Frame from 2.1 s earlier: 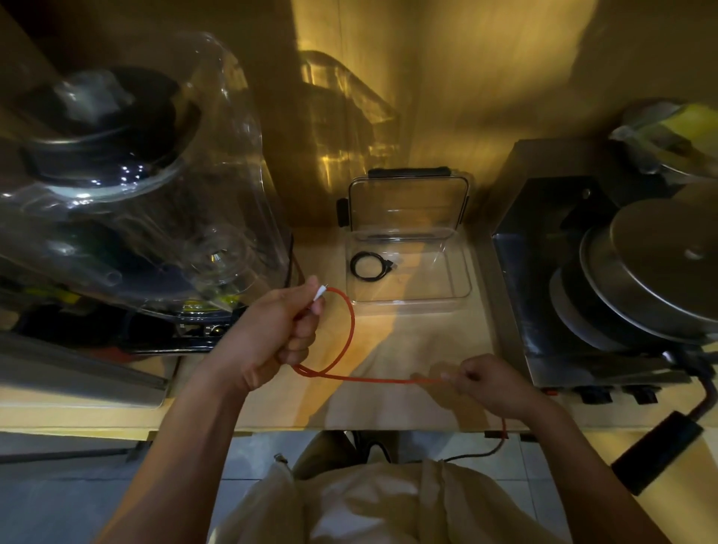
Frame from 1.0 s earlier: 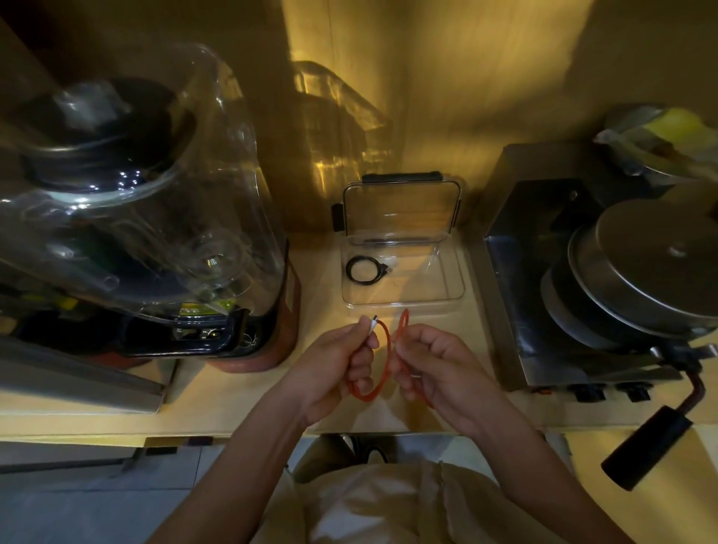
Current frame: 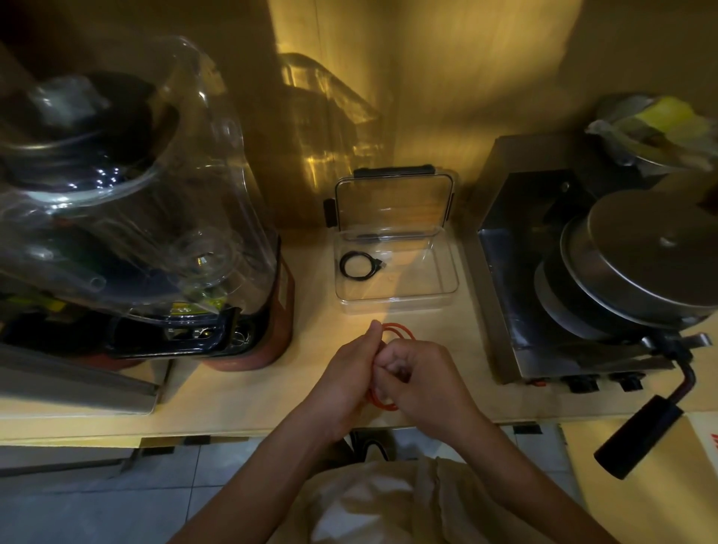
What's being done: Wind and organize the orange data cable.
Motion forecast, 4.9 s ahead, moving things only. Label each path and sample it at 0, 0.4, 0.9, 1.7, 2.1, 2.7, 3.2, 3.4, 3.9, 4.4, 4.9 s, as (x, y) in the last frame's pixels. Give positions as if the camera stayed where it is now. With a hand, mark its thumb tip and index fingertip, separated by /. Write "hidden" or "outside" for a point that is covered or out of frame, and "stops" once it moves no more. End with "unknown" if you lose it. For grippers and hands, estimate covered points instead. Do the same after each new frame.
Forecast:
orange data cable: (386, 359) (388, 355) (377, 354) (343, 329) (346, 332) (359, 371) (355, 388) (356, 384) (377, 354) (376, 350) (372, 347)
left hand: (379, 323)/(399, 358) (380, 319)/(401, 359) (362, 318)/(375, 356) (308, 287)/(317, 306) (313, 287)/(310, 310) (343, 318)/(331, 350) (360, 339)/(347, 381) (362, 346)/(351, 386) (379, 374)/(378, 397) (382, 351)/(386, 374) (384, 334)/(415, 367)
right hand: (373, 369)/(372, 376) (372, 371)/(370, 377) (369, 370)/(368, 375) (371, 388)/(375, 413) (397, 394)/(400, 415) (429, 397)/(451, 408) (438, 384)/(467, 408) (437, 385)/(442, 407) (416, 363)/(396, 361) (387, 387)/(387, 348) (382, 383)/(390, 351)

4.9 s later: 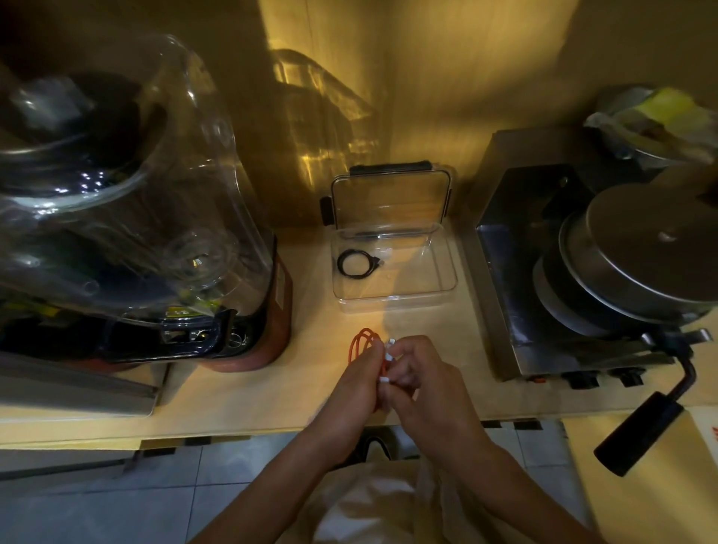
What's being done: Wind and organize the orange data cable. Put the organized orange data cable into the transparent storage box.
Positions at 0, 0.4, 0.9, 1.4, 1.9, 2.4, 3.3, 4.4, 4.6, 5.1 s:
orange data cable: (369, 348) (376, 338) (390, 369) (400, 356) (404, 321) (404, 260) (408, 278) (404, 278) (406, 276) (403, 269)
left hand: (380, 334)/(412, 367) (373, 331)/(390, 360) (348, 324)/(374, 348) (368, 332)/(391, 344) (372, 312)/(391, 316) (379, 245)/(388, 256) (391, 267)/(388, 280) (393, 277)/(392, 279) (387, 276)/(387, 277) (379, 276)/(382, 276)
right hand: (379, 384)/(387, 351) (379, 382)/(400, 345) (420, 348)/(401, 363) (440, 324)/(424, 338) (430, 300)/(408, 301) (430, 255)/(418, 255) (393, 265)/(422, 265) (406, 284)/(416, 269) (407, 288)/(412, 284) (394, 253)/(408, 270)

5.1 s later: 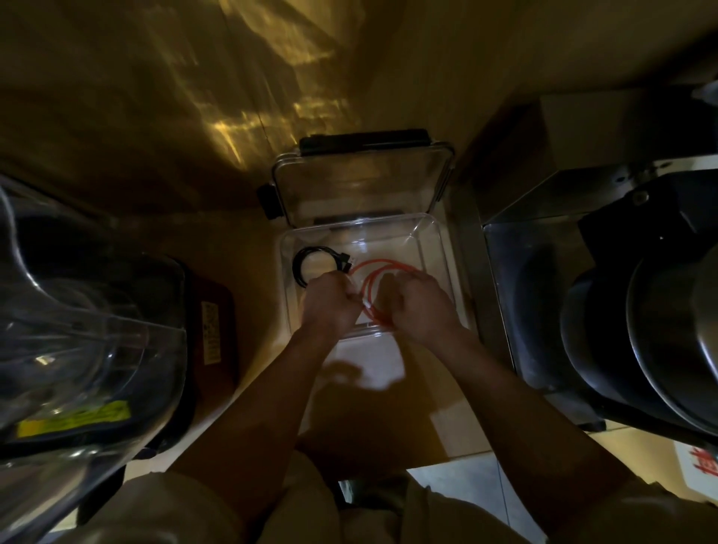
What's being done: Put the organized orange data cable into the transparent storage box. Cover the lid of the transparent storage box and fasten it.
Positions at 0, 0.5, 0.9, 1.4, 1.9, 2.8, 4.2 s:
orange data cable: (384, 289) (378, 291) (387, 307) stops
transparent lid with black latches: (363, 185) (363, 185) (363, 185) (363, 184) (359, 186) (348, 209) (362, 275)
left hand: (352, 295)/(356, 293) (343, 278)/(345, 284) (336, 242)/(324, 229) (272, 195)/(260, 188) (293, 198)/(280, 176) (234, 209)/(249, 211) (278, 286)/(274, 292)
right hand: (374, 285)/(390, 284) (391, 282)/(391, 273) (375, 245)/(394, 215) (422, 196)/(440, 180) (420, 195)/(430, 167) (469, 230)/(465, 199) (448, 265)/(440, 264)

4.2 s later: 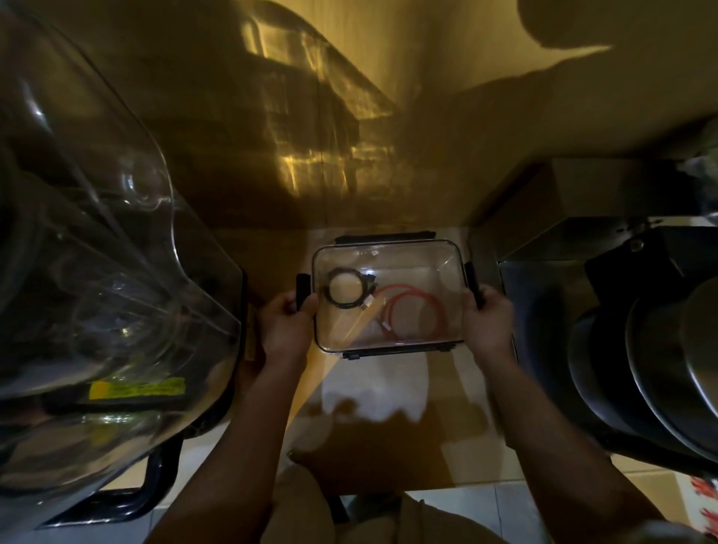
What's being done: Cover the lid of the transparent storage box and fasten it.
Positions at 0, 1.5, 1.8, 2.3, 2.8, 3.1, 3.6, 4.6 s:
transparent lid with black latches: (388, 295) (386, 321) stops
transparent storage box: (388, 303) (386, 324) stops
left hand: (315, 296)/(312, 301) (309, 308)/(304, 317) (310, 311)/(303, 321) (313, 318)/(295, 313) (315, 318)/(299, 309) (313, 316)/(304, 312) (343, 327)/(334, 300) (381, 386)/(376, 309)
right hand: (467, 293)/(459, 291) (459, 329)/(458, 330) (459, 323)/(460, 324) (458, 321)/(465, 319) (461, 321)/(466, 312) (460, 320)/(456, 318) (455, 320)/(462, 308) (374, 298)/(387, 256)

